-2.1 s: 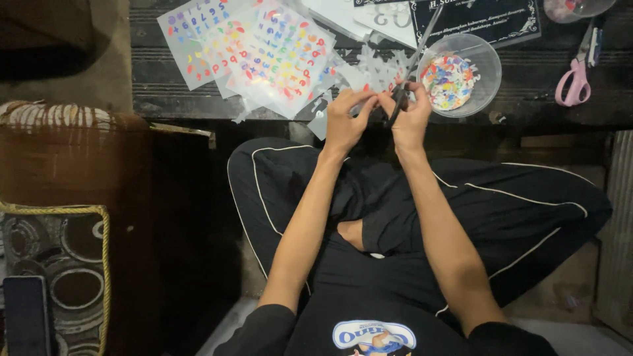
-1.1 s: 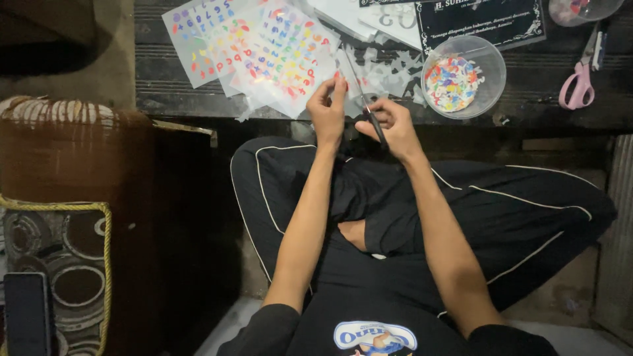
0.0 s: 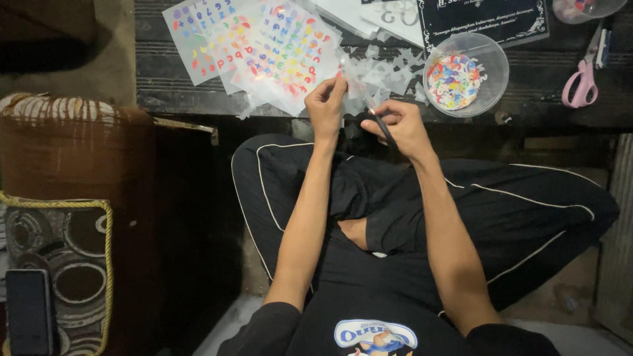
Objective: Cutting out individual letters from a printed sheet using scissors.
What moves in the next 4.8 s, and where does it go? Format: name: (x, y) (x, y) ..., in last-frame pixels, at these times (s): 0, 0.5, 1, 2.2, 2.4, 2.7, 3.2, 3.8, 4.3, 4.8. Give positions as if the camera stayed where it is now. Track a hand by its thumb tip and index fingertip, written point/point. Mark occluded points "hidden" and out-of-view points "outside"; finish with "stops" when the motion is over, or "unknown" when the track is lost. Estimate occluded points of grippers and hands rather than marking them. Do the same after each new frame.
black-handled scissors: (372, 109) (404, 77) (508, 68) (374, 98) (382, 99) (380, 124) (376, 100) (392, 109) (368, 112) (371, 110)
partly cut translucent sheet with red letters: (332, 71) (371, 74) (375, 85) (350, 91) (353, 91) (338, 91) (356, 109) (339, 84) (343, 99) (352, 111)
left hand: (344, 79)/(347, 81) (381, 98)/(380, 97) (373, 95)/(367, 95) (332, 76)/(330, 72) (336, 74)/(317, 59) (328, 76)/(327, 72) (356, 78)/(352, 73) (327, 75)/(324, 70) (337, 75)/(335, 77) (346, 78)/(347, 85)
right hand: (364, 126)/(372, 116) (384, 96)/(403, 79) (471, 73)/(500, 69) (365, 129)/(379, 93) (377, 126)/(386, 106) (384, 148)/(388, 138) (372, 127)/(373, 107) (378, 128)/(392, 106) (366, 133)/(370, 129) (370, 129)/(373, 134)

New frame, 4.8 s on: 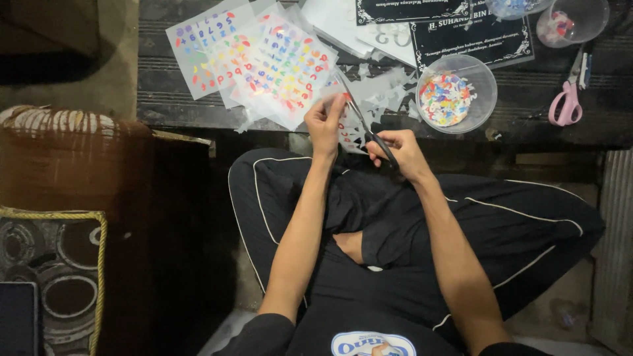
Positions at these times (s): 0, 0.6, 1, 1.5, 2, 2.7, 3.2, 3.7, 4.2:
black-handled scissors: (366, 127) (367, 123) (368, 121) (369, 123) (372, 125) (373, 124) (378, 126) (380, 131) (374, 123)
partly cut translucent sheet with red letters: (348, 127) (350, 123) (352, 124) (352, 132) (348, 134) (346, 135) (340, 134) (335, 132) (342, 88)
left hand: (342, 96)/(344, 103) (345, 96)/(348, 101) (348, 95)/(349, 106) (346, 96)/(345, 109) (346, 100)/(342, 112) (349, 101)/(346, 111) (346, 98)/(343, 91) (350, 107)/(346, 104) (346, 95)/(353, 98)
right hand: (365, 144)/(368, 150) (365, 142)/(369, 152) (369, 139)/(373, 151) (369, 139)/(378, 156) (378, 146)/(390, 159) (376, 147)/(385, 158) (381, 143)/(388, 154) (384, 151)/(396, 160) (367, 136)/(374, 143)

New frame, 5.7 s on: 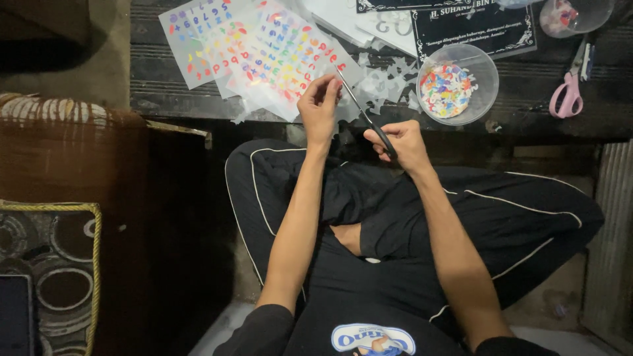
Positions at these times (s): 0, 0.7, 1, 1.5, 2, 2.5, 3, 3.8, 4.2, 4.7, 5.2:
black-handled scissors: (366, 117) (367, 118) (364, 117) (373, 118) (380, 115) (377, 108) (410, 86) (480, 87) (426, 80) (441, 78) (447, 67)
partly cut translucent sheet with red letters: (336, 75) (341, 73) (342, 75) (348, 83) (355, 64) (358, 66) (361, 72) (361, 72) (378, 102) (396, 117) (379, 94)
small red cut-out letter: hidden hidden hidden hidden (349, 93) (353, 98) (384, 108) hidden hidden hidden hidden
left hand: (335, 80)/(334, 76) (335, 81)/(334, 79) (334, 80)/(338, 81) (344, 84)/(346, 87) (349, 88)/(350, 88) (353, 90)/(352, 89) (386, 110)/(384, 106) (357, 85)/(351, 78) (393, 116)/(391, 112) (313, 77)/(338, 69) (347, 90)/(343, 86)
right hand: (366, 134)/(372, 142) (365, 134)/(374, 143) (367, 137)/(374, 144) (371, 134)/(380, 143) (375, 128)/(387, 138) (375, 126)/(383, 135) (384, 113)/(395, 105) (441, 94)/(453, 95) (395, 98)/(408, 97) (403, 110)/(414, 102) (422, 90)/(443, 83)

